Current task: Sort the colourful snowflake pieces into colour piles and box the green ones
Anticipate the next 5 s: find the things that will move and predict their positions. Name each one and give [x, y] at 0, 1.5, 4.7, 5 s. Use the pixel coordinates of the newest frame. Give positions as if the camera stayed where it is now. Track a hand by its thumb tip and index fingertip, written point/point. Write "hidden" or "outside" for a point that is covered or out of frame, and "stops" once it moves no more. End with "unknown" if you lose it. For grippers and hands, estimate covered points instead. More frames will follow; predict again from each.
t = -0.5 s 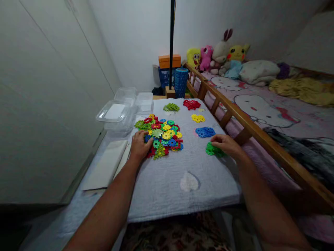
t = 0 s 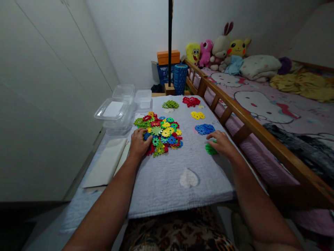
red snowflake piece: hidden [180, 134] [193, 101] [194, 101]
right hand: [209, 142]/[206, 140] [183, 136]/[185, 133] [195, 102]/[194, 100] [204, 111]/[203, 109]

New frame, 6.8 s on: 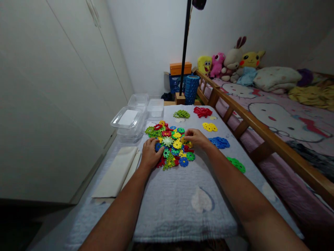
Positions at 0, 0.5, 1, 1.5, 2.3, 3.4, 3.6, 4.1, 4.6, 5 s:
yellow round snowflake piece: [184, 139] [214, 125] [212, 126] [212, 126] [212, 126] hidden hidden hidden hidden hidden
light green snowflake piece: [168, 141] [168, 141] [168, 141] [168, 141] [170, 142] [186, 117] [183, 116] stops
left hand: [162, 147]/[160, 142] [162, 147]/[160, 142] [162, 147]/[160, 142] [162, 147]/[160, 141] [165, 149]/[166, 144] [162, 135]/[157, 129] [161, 135]/[158, 131] stops
right hand: [184, 139]/[185, 137] [215, 124]/[216, 123] [217, 122]/[216, 122] [177, 153]/[174, 149] [174, 152]/[169, 146] [188, 118]/[188, 118] [185, 115]/[185, 115] [180, 117]/[178, 115] [175, 123]/[174, 120] [181, 125]/[179, 122]

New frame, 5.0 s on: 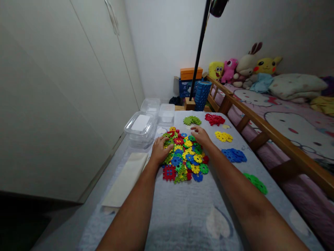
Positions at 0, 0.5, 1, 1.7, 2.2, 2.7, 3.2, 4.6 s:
red square snowflake piece: hidden [183, 143] [195, 135] [212, 127] [221, 123] [219, 122] hidden hidden
green round snowflake piece: hidden hidden hidden [197, 148] [197, 148] [197, 148] [197, 148] [249, 176]
right hand: [192, 133]/[190, 129] [186, 147]/[181, 144] [198, 134]/[197, 132] unknown

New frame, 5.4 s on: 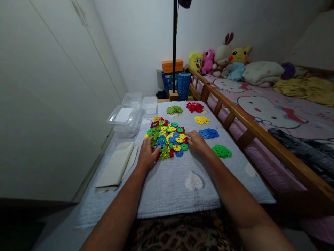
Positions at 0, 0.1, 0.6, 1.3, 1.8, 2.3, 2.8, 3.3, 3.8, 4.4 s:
red snowflake piece: [187, 139] [188, 139] [190, 137] [197, 114] [196, 109] [194, 107] [194, 107] hidden hidden hidden
red snowflake piece: hidden hidden hidden hidden [182, 129] [182, 129] [182, 128] [190, 114] [199, 105] hidden
right hand: [189, 140]/[184, 137] [189, 141]/[184, 139] [190, 139]/[188, 136] [197, 117]/[196, 115] [196, 113]/[196, 111] [190, 117]/[189, 117] [184, 130]/[185, 128] [191, 115]/[193, 115] [200, 104]/[200, 103] unknown

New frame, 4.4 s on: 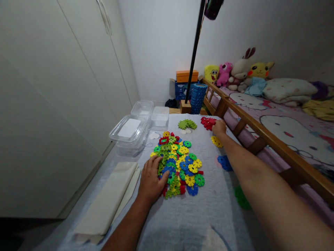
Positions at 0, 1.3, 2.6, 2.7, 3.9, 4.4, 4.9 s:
green round snowflake piece: [187, 144] [187, 143] [245, 181] [250, 190] [252, 193] [252, 193] hidden
blue round snowflake piece: hidden hidden [193, 153] [193, 153] [193, 151] [202, 154] [232, 162]
left hand: [166, 171]/[163, 159] [166, 169]/[163, 158] [163, 166]/[163, 160] stops

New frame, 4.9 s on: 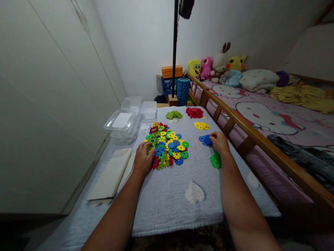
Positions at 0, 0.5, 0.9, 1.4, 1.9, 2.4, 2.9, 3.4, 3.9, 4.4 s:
green round snowflake piece: [185, 144] [185, 144] [185, 144] [196, 143] [220, 157] stops
yellow round snowflake piece: hidden hidden hidden [183, 143] [183, 143] [183, 143] [183, 143] [183, 143] [184, 144] [202, 125]
right hand: [211, 137]/[209, 137] [205, 138]/[202, 136] [186, 145]/[183, 141] [197, 142]/[197, 142] [220, 158]/[220, 159] [219, 157]/[216, 152] [213, 160]/[213, 153] [184, 151]/[182, 148] [186, 146]/[184, 147] [202, 124]/[205, 125]

